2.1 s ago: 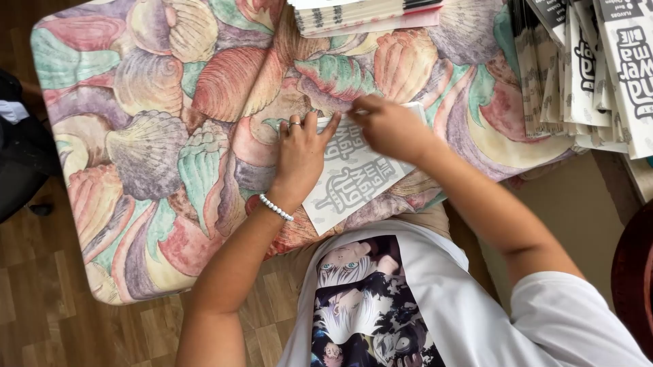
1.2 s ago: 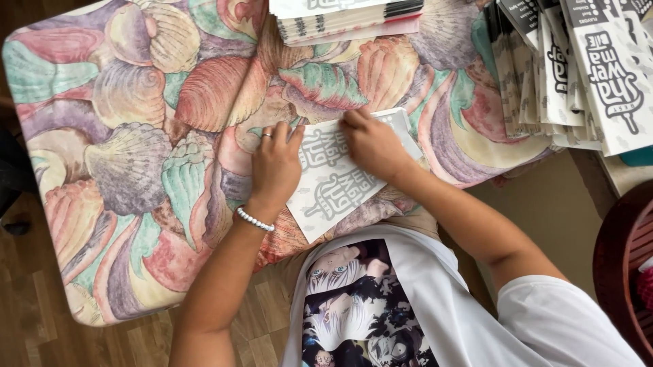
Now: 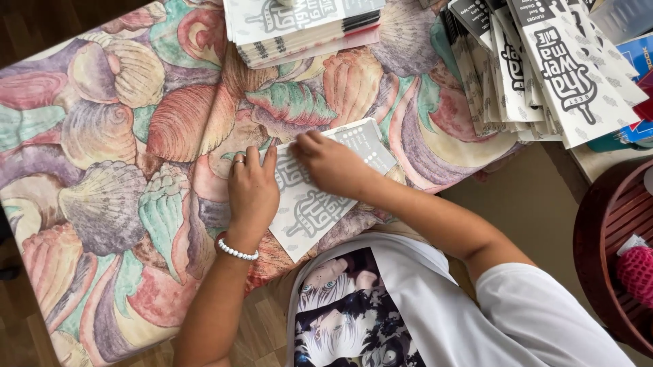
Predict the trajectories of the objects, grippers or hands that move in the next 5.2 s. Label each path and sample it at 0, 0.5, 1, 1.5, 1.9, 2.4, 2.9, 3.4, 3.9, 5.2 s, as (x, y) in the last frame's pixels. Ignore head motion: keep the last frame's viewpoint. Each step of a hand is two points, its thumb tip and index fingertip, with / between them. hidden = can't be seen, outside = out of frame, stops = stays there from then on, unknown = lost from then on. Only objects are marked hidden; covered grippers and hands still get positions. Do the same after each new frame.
printed shawarma paper wrapper: (321, 189) (322, 185) (324, 184) (300, 128) (327, 138) (335, 138) (335, 141) (347, 143) (348, 144) (343, 149)
left hand: (264, 170)/(272, 150) (286, 159)/(271, 152) (311, 167)/(305, 153) (279, 139)/(278, 135) (190, 175)/(234, 116) (259, 151)/(262, 143) (267, 166)/(272, 159) (290, 195)/(293, 189) stops
right hand: (308, 158)/(301, 156) (370, 133)/(366, 129) (381, 142)/(388, 108) (349, 137)/(362, 92) (351, 101)/(368, 105) (318, 111)/(327, 108) (324, 197)/(318, 190) (320, 190)/(321, 188) (315, 181)/(303, 169) (323, 184)/(314, 178)

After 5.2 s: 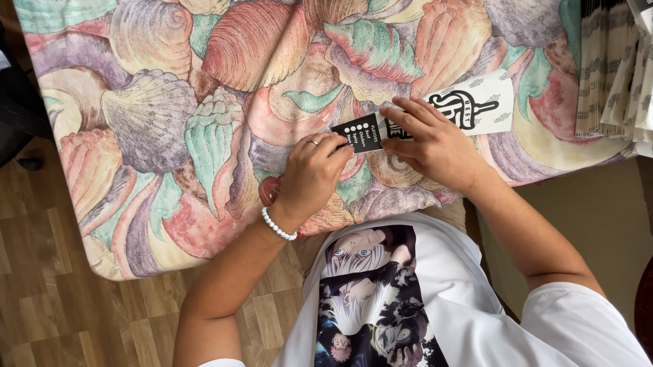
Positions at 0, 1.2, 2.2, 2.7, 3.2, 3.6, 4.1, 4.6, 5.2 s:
left hand: (345, 153)/(350, 152) (345, 156)/(358, 149) (350, 158)/(361, 155) (346, 152)/(360, 151) (358, 159)/(385, 149) (357, 157)/(383, 153) (362, 150)/(387, 150) (355, 151)/(388, 142) (359, 153)/(385, 146)
right hand: (389, 151)/(382, 143) (428, 145)/(426, 143) (470, 141)/(463, 137) (479, 135)/(468, 137) (427, 147)/(418, 147) (475, 139)/(466, 138) (384, 125)/(384, 124) (441, 86)/(427, 91) (451, 133)/(442, 131)

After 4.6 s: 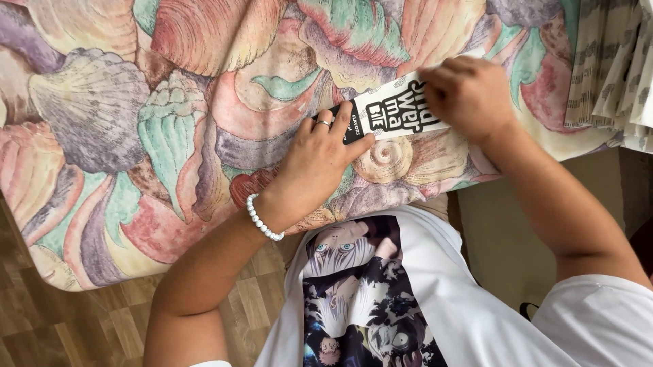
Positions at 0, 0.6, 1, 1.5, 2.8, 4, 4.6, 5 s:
printed shawarma paper wrapper: (406, 104) (410, 105) (405, 106) (412, 103) (406, 105) (418, 116) (456, 87) (560, 100)
left hand: (336, 147)/(372, 136) (340, 149)/(368, 141) (330, 149)/(344, 135) (331, 148)/(345, 121) (335, 150)/(361, 137) (379, 117)/(378, 102) (418, 66)/(431, 70) (401, 33)/(387, 76)
right hand: (429, 73)/(414, 78) (438, 126)/(430, 124) (483, 130)/(476, 134) (371, 117)/(351, 108) (447, 133)/(441, 131) (391, 118)/(397, 70) (469, 97)/(496, 33) (632, 91)/(620, 67)

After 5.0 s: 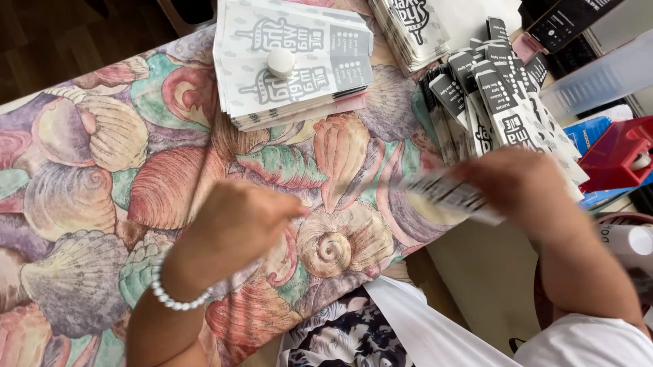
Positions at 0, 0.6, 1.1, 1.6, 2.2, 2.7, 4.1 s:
printed shawarma paper wrapper: (434, 189) (498, 127) stops
left hand: (296, 202)/(297, 224) (268, 143)/(263, 114) (221, 151)/(208, 121) (219, 155)/(206, 123) (255, 98)/(248, 83) (188, 110)/(186, 101) (239, 65)/(220, 71)
right hand: (466, 182)/(451, 171) (548, 83)/(563, 38) (538, 86)/(558, 37) (536, 84)/(556, 39) (495, 11)/outside (238, 60)/(233, 43) (261, 70)/(269, 75)

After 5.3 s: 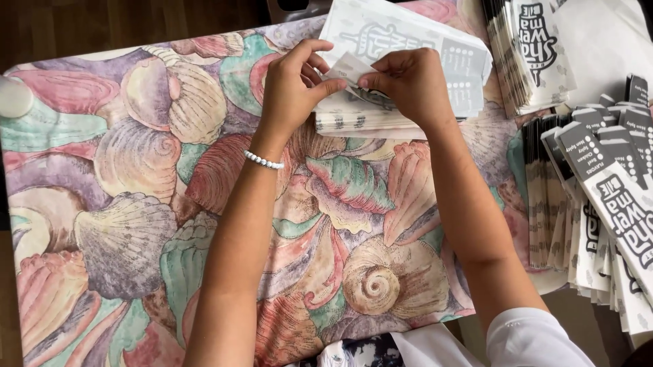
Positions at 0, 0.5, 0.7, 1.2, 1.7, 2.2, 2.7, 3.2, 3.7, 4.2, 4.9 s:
printed shawarma paper wrapper: (403, 56) (404, 59) (400, 63) (409, 45) (406, 98) (338, 168) (331, 178) (334, 177) (341, 172) stops
small white round jar: hidden hidden hidden (367, 94) (371, 81) (375, 71) stops
left hand: (347, 85)/(332, 52) (350, 83)/(340, 70) (347, 80)/(337, 75) (365, 16)/(349, 32) (331, 130)/(326, 128) (291, 200)/(284, 198) (292, 193)/(284, 185) (278, 189)/(280, 173) (284, 193)/(286, 173) (273, 189)/(274, 169) (276, 194)/(281, 174)
right hand: (356, 79)/(365, 79) (365, 71)/(377, 55) (383, 67)/(378, 59) (361, 104)/(375, 80) (460, 122)/(441, 79) (404, 149)/(403, 130) (394, 166)/(403, 129) (405, 166)/(411, 129) (404, 168)/(424, 117) (401, 168)/(414, 125) (405, 169)/(444, 128)

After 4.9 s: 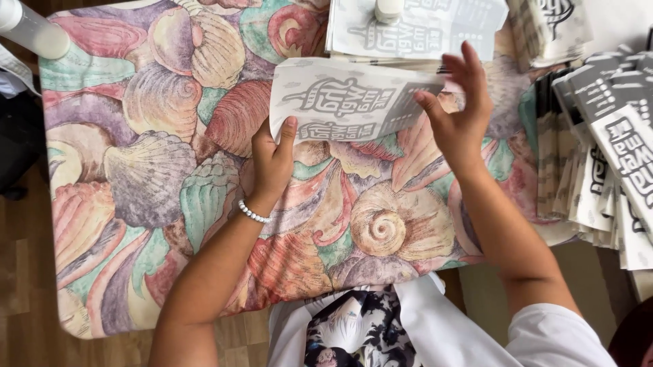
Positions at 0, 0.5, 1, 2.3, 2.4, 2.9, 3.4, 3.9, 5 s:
printed shawarma paper wrapper: (352, 102) (342, 110) (352, 199) (348, 199) (348, 200) (347, 201) (349, 205) (359, 199) (361, 203)
left hand: (292, 121)/(297, 108) (295, 126)/(300, 111) (283, 152)/(280, 138) (290, 150)/(292, 155) (290, 151)/(293, 156) (290, 151)/(292, 158) (297, 161)/(308, 152) (306, 172)/(316, 149) (311, 171)/(335, 152)
right hand: (416, 97)/(454, 52) (367, 75)/(368, 72) (342, 147)/(336, 142) (350, 154)/(338, 151) (348, 154)/(338, 153) (346, 154)/(329, 154) (344, 156)/(326, 156) (396, 148)/(384, 147) (409, 156)/(377, 151)

